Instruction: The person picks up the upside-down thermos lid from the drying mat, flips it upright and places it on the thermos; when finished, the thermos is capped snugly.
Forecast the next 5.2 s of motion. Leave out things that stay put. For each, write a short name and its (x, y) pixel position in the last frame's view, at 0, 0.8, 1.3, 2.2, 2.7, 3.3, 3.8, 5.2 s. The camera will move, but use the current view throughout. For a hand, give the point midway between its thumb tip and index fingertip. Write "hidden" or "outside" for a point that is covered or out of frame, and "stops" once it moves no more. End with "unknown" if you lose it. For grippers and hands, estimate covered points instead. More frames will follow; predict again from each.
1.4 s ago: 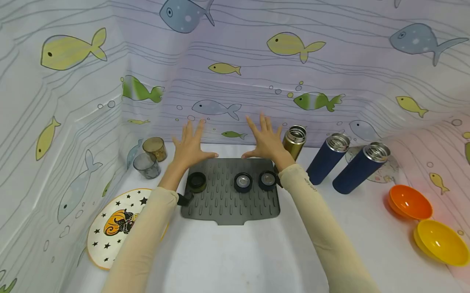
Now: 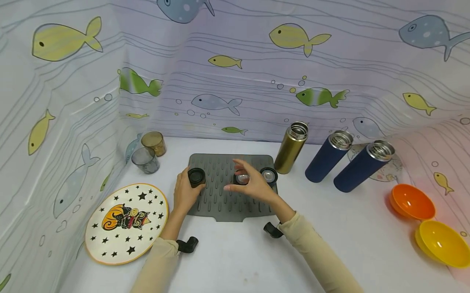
gold thermos lid: (196, 177) (218, 181) (230, 187) (248, 179) (253, 190) (254, 198) (258, 186) (280, 157)
gold thermos: (290, 149) (290, 149) (290, 149) (290, 149) (290, 149) (290, 149) (290, 149) (305, 182)
left hand: (191, 176) (215, 181) (227, 187) (233, 185) (240, 193) (252, 202) (258, 190) (280, 160)
right hand: (224, 173) (225, 178) (230, 185) (248, 186) (254, 195) (256, 206) (274, 179) (300, 170)

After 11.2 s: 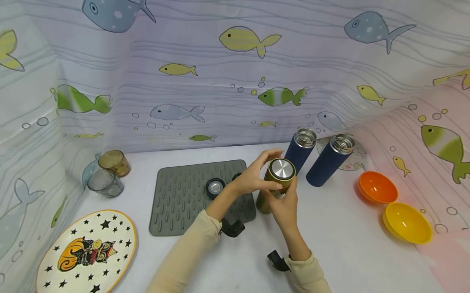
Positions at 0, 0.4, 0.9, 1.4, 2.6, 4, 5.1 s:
gold thermos lid: (281, 172) (280, 172) (276, 164) (266, 128) stops
blue lid with dark top: (215, 188) (215, 188) (215, 188) (215, 188) (219, 202) (230, 212) (253, 167)
gold thermos: (271, 194) (270, 193) (269, 187) (260, 151) stops
left hand: (280, 169) (279, 170) (266, 167) (208, 181) (219, 203) (225, 215) (255, 169)
right hand: (267, 181) (267, 182) (266, 172) (257, 135) (227, 198) (232, 220) (291, 155)

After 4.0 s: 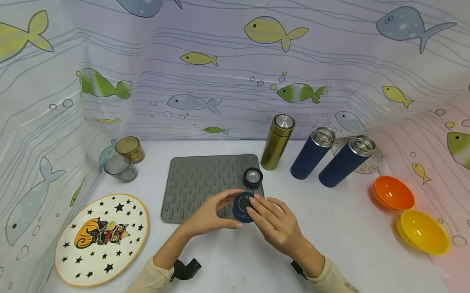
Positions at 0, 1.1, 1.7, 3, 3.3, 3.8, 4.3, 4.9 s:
blue lid with dark top: (245, 206) (271, 163) (281, 161) (300, 168) (303, 171) stops
navy blue thermos: (311, 155) (311, 155) (314, 153) (288, 194) stops
left hand: (238, 208) (272, 165) (282, 162) (300, 171) stops
right hand: (246, 214) (308, 154) (312, 145) (286, 183) stops

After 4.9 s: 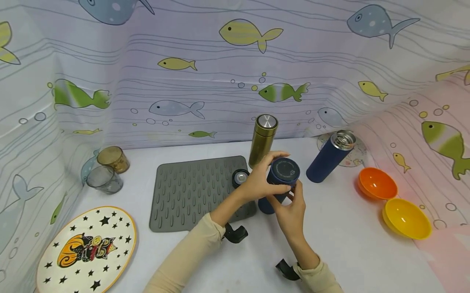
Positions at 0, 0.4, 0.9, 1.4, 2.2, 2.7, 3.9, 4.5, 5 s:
blue lid with dark top: (284, 172) (284, 172) (283, 171) (282, 173) (284, 173) (284, 173) (278, 173) (298, 125) (298, 124)
navy blue thermos: (275, 195) (274, 195) (274, 194) (273, 195) (274, 195) (274, 195) (270, 195) (288, 148) (288, 146)
left hand: (286, 170) (286, 170) (285, 171) (285, 171) (285, 170) (286, 172) (283, 177) (229, 166) (241, 177)
right hand: (273, 184) (273, 184) (273, 184) (272, 185) (273, 185) (273, 184) (269, 185) (286, 137) (288, 135)

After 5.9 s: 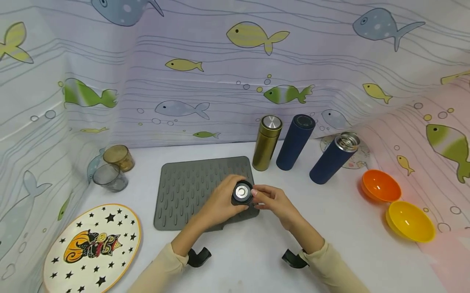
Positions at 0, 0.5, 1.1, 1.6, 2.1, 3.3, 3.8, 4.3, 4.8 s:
blue lid with silver top: (242, 192) (239, 201) (251, 194) (249, 201) (245, 204) (275, 147) (278, 149) (293, 160) (291, 162)
navy blue thermos: (333, 159) (333, 159) (333, 159) (333, 159) (333, 159) (333, 159) (297, 173) (281, 186) (280, 186)
left hand: (243, 194) (240, 202) (232, 196) (239, 204) (250, 206) (275, 147) (279, 149) (293, 159) (292, 160)
right hand: (248, 191) (242, 201) (252, 198) (251, 207) (250, 211) (336, 148) (297, 163) (279, 174) (278, 173)

